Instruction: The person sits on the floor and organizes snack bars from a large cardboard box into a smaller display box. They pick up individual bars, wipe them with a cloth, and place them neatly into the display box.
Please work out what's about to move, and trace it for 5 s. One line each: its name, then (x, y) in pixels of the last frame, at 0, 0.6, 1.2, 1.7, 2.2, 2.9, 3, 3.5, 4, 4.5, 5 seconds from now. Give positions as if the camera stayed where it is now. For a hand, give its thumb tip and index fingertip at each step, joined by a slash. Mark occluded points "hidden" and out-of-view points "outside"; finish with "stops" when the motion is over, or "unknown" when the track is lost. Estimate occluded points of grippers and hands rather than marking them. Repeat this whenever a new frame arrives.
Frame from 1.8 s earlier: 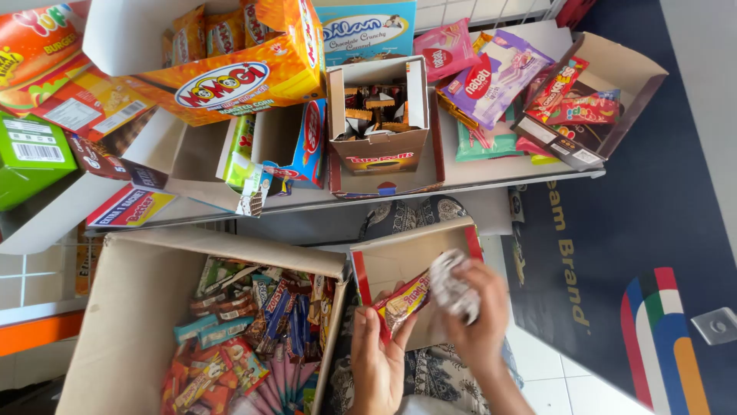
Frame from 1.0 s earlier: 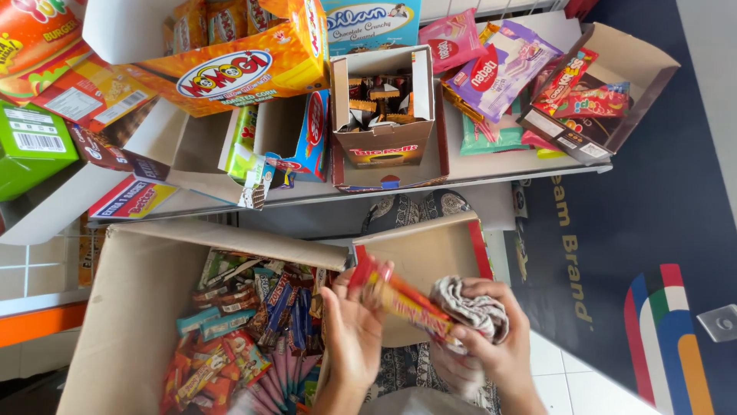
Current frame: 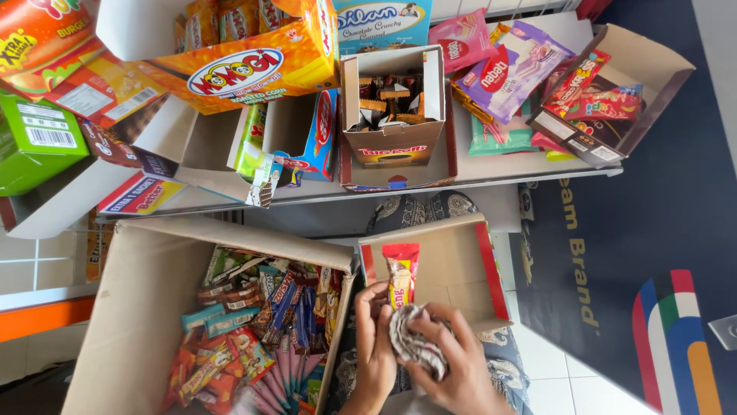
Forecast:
checkered cloth: (416, 341) (412, 367) (418, 352) (422, 324) (441, 293) (440, 320) (428, 355) (427, 325) (452, 290) (445, 336) (520, 310)
red and yellow Beng-Beng bar: (402, 294) (395, 298) (394, 294) (396, 314) (416, 325) (410, 306) (395, 293) (406, 319) (425, 317) (418, 329) (429, 274)
left hand: (388, 309)/(393, 288) (377, 296)/(390, 282) (371, 297)/(383, 274) (380, 288)/(395, 269) (404, 297)/(422, 283) (404, 295)/(403, 274) (387, 285)/(385, 264) (389, 289)/(404, 274) (401, 298)/(419, 290) (409, 293)/(425, 291) (447, 280)/(457, 259)
right hand: (411, 358)/(419, 321) (413, 388)/(410, 350) (417, 373)/(412, 339) (408, 357)/(420, 300) (440, 304)/(446, 266) (446, 335)/(440, 295) (439, 376)/(425, 337) (434, 339)/(427, 301) (445, 295)/(452, 265) (443, 349)/(439, 313) (513, 303)/(529, 281)

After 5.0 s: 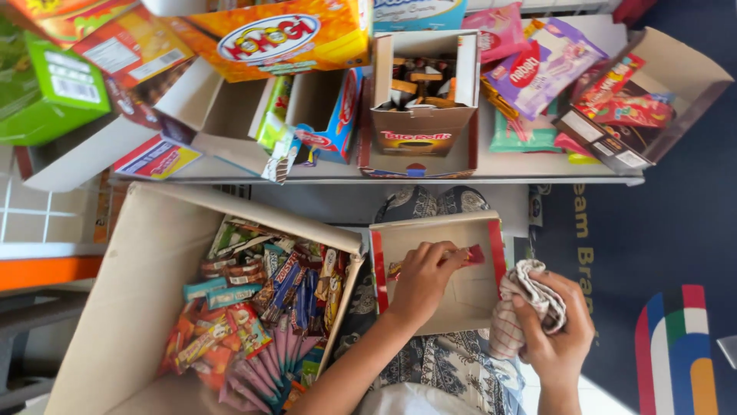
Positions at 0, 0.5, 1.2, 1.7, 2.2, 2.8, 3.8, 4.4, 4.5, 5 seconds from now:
checkered cloth: (524, 305) (462, 310) (456, 310) (450, 307) (452, 305) (417, 350) (402, 344) (420, 326) (442, 335) (430, 349)
red and yellow Beng-Beng bar: (435, 263) (423, 261) (420, 241) stops
red and yellow Beng-Beng bar: hidden hidden hidden hidden (285, 271) (359, 306) (367, 301) (376, 313) (369, 320) (386, 289)
left hand: (451, 271)/(464, 251) (427, 289)/(432, 280) (293, 257)/(295, 248) (329, 251)/(317, 246) (273, 283)/(272, 276) (324, 332)/(348, 281) (351, 295)/(378, 273) (343, 324)/(379, 292) (307, 322)/(351, 289) (349, 257)/(365, 243)
right hand: (517, 299)/(536, 278) (459, 319)/(464, 290) (453, 320)/(454, 288) (447, 315)/(447, 283) (447, 316)/(450, 282) (423, 367)/(413, 332) (411, 382)/(396, 337) (422, 351)/(414, 308) (441, 356)/(432, 317) (413, 380)/(418, 332)

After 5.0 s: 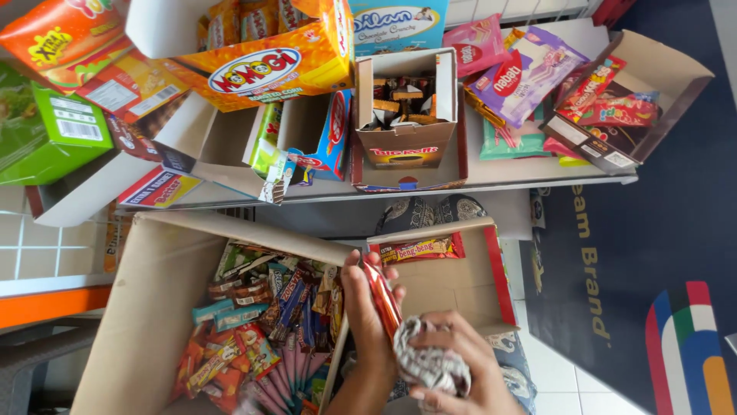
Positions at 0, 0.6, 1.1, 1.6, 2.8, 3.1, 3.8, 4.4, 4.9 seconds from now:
checkered cloth: (430, 361) (407, 380) (416, 325) (465, 306) (444, 297) (425, 343) (437, 361) (506, 319) (512, 317)
red and yellow Beng-Beng bar: (383, 302) (379, 303) (377, 323) (423, 316) (418, 329) (391, 291) (380, 299) (436, 282) (443, 286)
left hand: (344, 273)/(360, 257) (354, 283)/(375, 245) (349, 284)/(359, 240) (425, 299)/(408, 259) (405, 287)/(421, 277) (403, 289)/(387, 260) (350, 277)/(361, 258) (430, 284)/(420, 252) (433, 285)/(444, 272)
right hand: (414, 394)/(417, 345) (411, 399)/(398, 368) (402, 345)/(409, 304) (442, 310)/(461, 278) (447, 311)/(443, 273) (429, 360)/(420, 319) (419, 370)/(415, 340) (495, 322)/(503, 291) (498, 319)/(507, 290)

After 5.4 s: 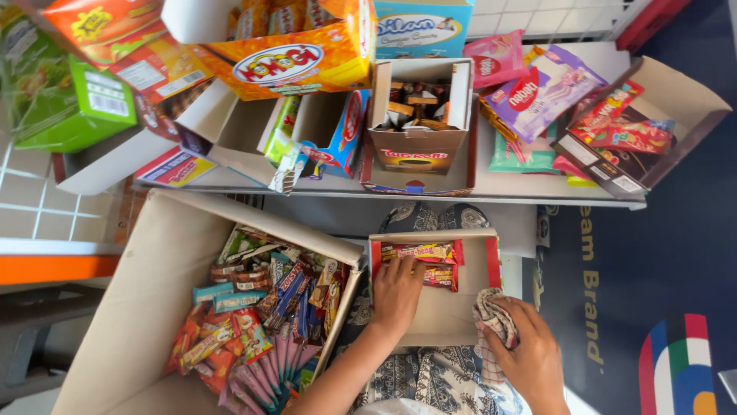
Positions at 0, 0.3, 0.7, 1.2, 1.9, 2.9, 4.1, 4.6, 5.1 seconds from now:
checkered cloth: (494, 325) (487, 320) (468, 310) (431, 296) (429, 302) (383, 331) (389, 342) (396, 297) (375, 351)
red and yellow Beng-Beng bar: hidden hidden hidden hidden hidden (373, 321) (361, 306) (377, 334) (364, 312)
left hand: (412, 279)/(416, 269) (436, 276)/(438, 263) (320, 279)/(318, 272) (330, 283)/(333, 270) (332, 272)/(329, 265) (352, 294)/(367, 285) (330, 288)/(368, 271) (350, 296)/(376, 266) (337, 273)/(363, 272)
right hand: (487, 329)/(495, 300) (476, 325)/(486, 297) (461, 319)/(467, 289) (424, 307)/(427, 275) (422, 310)/(425, 276) (390, 355)/(377, 317) (390, 365)/(381, 330) (389, 322)/(389, 278) (377, 377)/(367, 335)

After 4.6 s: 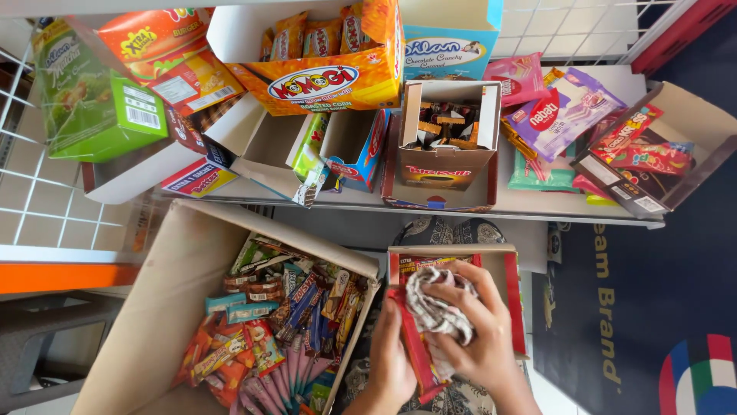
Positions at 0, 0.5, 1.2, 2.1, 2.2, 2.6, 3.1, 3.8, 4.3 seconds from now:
checkered cloth: (439, 307) (417, 360) (436, 344) (431, 343) (430, 355) (448, 317) (424, 375) (431, 349) (425, 345)
red and yellow Beng-Beng bar: (415, 342) (403, 321) (406, 339) (412, 261) (405, 266) (425, 295) (412, 294) (427, 286) (413, 289)
left hand: (389, 304)/(411, 275) (376, 281)/(400, 281) (390, 323)/(394, 289) (401, 282)/(415, 272) (392, 277)/(413, 269) (407, 290)/(419, 268) (393, 283)/(412, 263) (403, 291)/(412, 266) (393, 294)/(403, 271)
right hand: (430, 331)/(432, 287) (419, 386)/(409, 344) (433, 360)/(431, 317) (442, 364)/(421, 329) (446, 382)/(420, 347) (448, 330)/(442, 293) (424, 396)/(416, 360) (431, 370)/(424, 332) (430, 364)/(427, 326)

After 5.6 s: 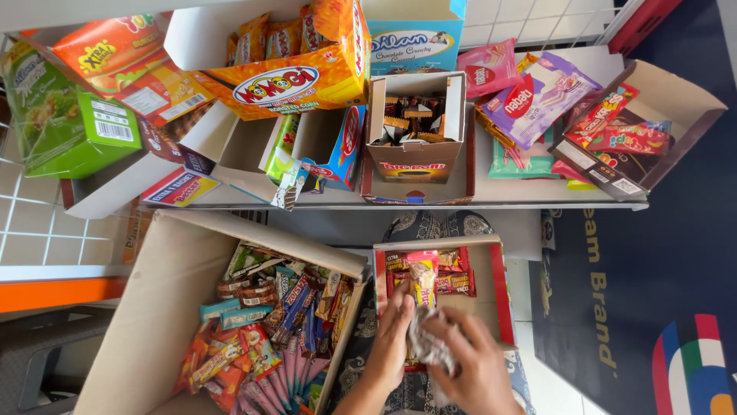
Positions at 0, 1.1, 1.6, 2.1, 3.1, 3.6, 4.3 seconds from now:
checkered cloth: (430, 342) (561, 327) (511, 323) (449, 310) (424, 306) (457, 299) (448, 305)
red and yellow Beng-Beng bar: hidden hidden (333, 321) (333, 321) (333, 321) (319, 315) (297, 305)
left hand: (404, 300)/(416, 281) (450, 309)/(449, 299) (432, 310)/(435, 298) (239, 290)/(231, 276) (316, 291)/(316, 282) (335, 285)/(330, 283) (286, 302)/(284, 303)
right hand: (435, 361)/(434, 320) (551, 322)/(571, 300) (503, 323)/(513, 296) (446, 316)/(447, 285) (424, 314)/(418, 280) (456, 302)/(457, 275) (444, 309)/(446, 277)

